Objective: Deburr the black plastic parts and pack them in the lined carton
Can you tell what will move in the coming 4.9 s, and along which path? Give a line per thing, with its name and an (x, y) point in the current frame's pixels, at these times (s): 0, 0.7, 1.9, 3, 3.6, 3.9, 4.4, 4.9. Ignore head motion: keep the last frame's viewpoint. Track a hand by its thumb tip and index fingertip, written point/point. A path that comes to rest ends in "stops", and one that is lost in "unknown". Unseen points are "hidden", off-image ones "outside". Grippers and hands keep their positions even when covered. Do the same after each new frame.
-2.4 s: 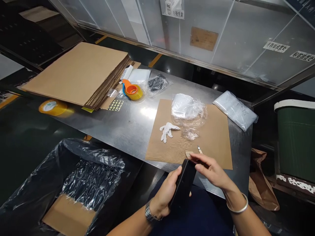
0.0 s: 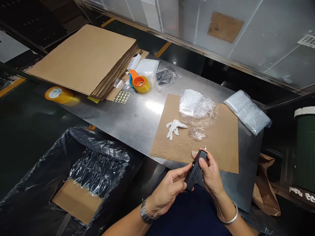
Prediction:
black plastic housing: (195, 170) (194, 170) (188, 154) (182, 143) stops
small clear plastic bag: hidden hidden hidden (202, 114) (193, 121) (190, 137) (185, 144) (176, 147)
left hand: (190, 187)/(196, 166) (190, 181)/(194, 166) (184, 163)/(186, 155) (176, 147)/(177, 144) (187, 121)/(191, 121) (185, 136)/(191, 137) (183, 151)/(182, 150) (175, 152)/(177, 145)
right hand: (200, 158)/(200, 150) (198, 159)/(199, 150) (190, 144)/(190, 142) (201, 104)/(201, 104) (184, 133)/(181, 133) (202, 129)/(198, 130) (185, 151)/(188, 154) (178, 150)/(179, 153)

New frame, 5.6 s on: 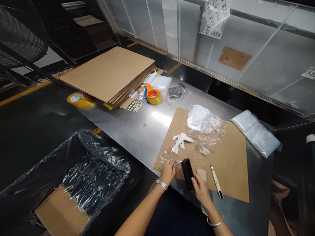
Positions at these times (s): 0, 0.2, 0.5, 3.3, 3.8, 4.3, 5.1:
black plastic housing: hidden hidden hidden hidden outside outside (234, 232)
left hand: (174, 165)/(176, 160) (177, 166)/(177, 162) (178, 171)/(180, 172) unknown
right hand: (192, 177)/(190, 179) (191, 181)/(189, 185) (190, 180)/(189, 183) (191, 193)/(192, 182) outside outside outside/(231, 218)

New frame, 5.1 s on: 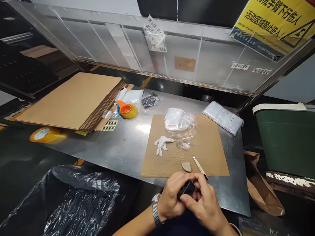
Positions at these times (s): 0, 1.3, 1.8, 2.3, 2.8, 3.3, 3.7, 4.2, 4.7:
black plastic housing: (187, 191) (168, 202) (159, 190) (165, 206) (159, 213) (167, 189) (164, 186) (158, 185) (160, 187)
beige wedge-shaped sponge: (187, 167) (179, 197) (174, 189) (172, 179) (170, 189) (160, 215) (163, 205) (176, 195) (182, 170)
left hand: (192, 197)/(197, 179) (176, 202)/(180, 199) (152, 168)/(168, 166) (162, 172)/(177, 177) (160, 178)/(178, 180) (171, 178)/(174, 184) (163, 170)/(171, 176) (159, 165)/(164, 172) (157, 176)/(165, 174)
right hand: (183, 197)/(188, 183) (180, 208)/(167, 191) (172, 201)/(170, 182) (173, 188)/(167, 173) (169, 198)/(160, 186) (158, 234)/(148, 217) (168, 215)/(159, 198) (180, 201)/(173, 193) (181, 167)/(181, 163)

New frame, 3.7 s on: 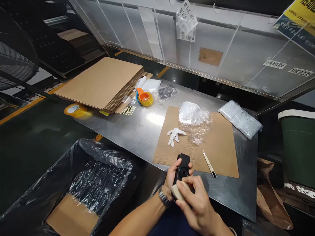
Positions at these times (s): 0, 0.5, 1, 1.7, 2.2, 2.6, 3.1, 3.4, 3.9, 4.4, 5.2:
black plastic housing: (181, 174) (176, 172) (180, 174) (182, 190) (181, 189) (180, 187) (179, 183) (175, 170) (171, 166) (168, 166) (168, 167)
beige wedge-shaped sponge: (179, 191) (189, 185) (193, 164) (195, 161) stops
cream utility knife: (210, 165) (210, 165) (210, 165) (210, 165) (210, 165) (207, 163) (213, 163) (207, 183) (195, 195) (190, 197) (189, 198)
left hand: (181, 160)/(189, 167) (176, 154)/(182, 162) (178, 163)/(184, 163) (186, 185)/(187, 169) (182, 172)/(189, 171) (176, 166)/(193, 183) (176, 165)/(191, 175) (171, 156)/(184, 162) (164, 154)/(178, 157) (160, 155)/(175, 156) (159, 157)/(175, 159)
right hand: (185, 200)/(180, 183) (194, 191)/(190, 182) (194, 161)/(193, 157) (191, 175)/(188, 166) (192, 171)/(196, 173) (204, 160)/(206, 160) (213, 160)/(211, 159) (206, 183)/(201, 185) (196, 197)/(191, 183) (192, 198)/(188, 185) (191, 200)/(187, 186)

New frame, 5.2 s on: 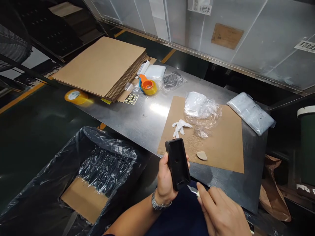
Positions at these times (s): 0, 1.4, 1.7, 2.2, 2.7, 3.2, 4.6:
black plastic housing: (178, 164) (181, 166) (181, 166) (181, 167) (179, 164) (176, 162) (168, 163)
cream utility knife: (200, 196) (204, 193) (201, 193) (200, 193) (198, 191) (194, 201) (190, 197)
left hand: (168, 152)/(185, 155) (175, 151)/(188, 158) (176, 151)/(188, 158) (176, 151)/(187, 157) (172, 151)/(186, 157) (167, 152)/(181, 154) (156, 157)/(167, 146)
right hand: (203, 199)/(197, 184) (208, 196)/(207, 203) (203, 194)/(206, 204) (204, 193)/(205, 203) (197, 190)/(199, 201) (192, 200)/(192, 215) (189, 197)/(191, 210)

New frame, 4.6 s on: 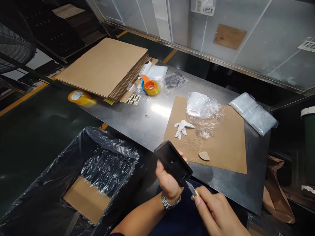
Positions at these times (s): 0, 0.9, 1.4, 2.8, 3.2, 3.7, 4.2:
black plastic housing: (173, 163) (164, 168) (167, 164) (192, 165) (193, 165) (196, 170) (201, 177)
cream utility knife: (197, 197) (187, 197) (189, 192) (206, 190) (221, 176) (217, 157) (224, 161)
left hand: (162, 157)/(172, 146) (149, 168)/(153, 148) (153, 163)/(155, 144) (186, 151)/(199, 161) (189, 152)/(200, 160) (193, 155)/(204, 164) (201, 162)/(204, 172)
right hand: (195, 198)/(197, 210) (196, 202)/(189, 189) (201, 200)/(192, 186) (197, 186)/(194, 192) (207, 174)/(209, 179) (218, 155)/(217, 153) (196, 189)/(193, 185)

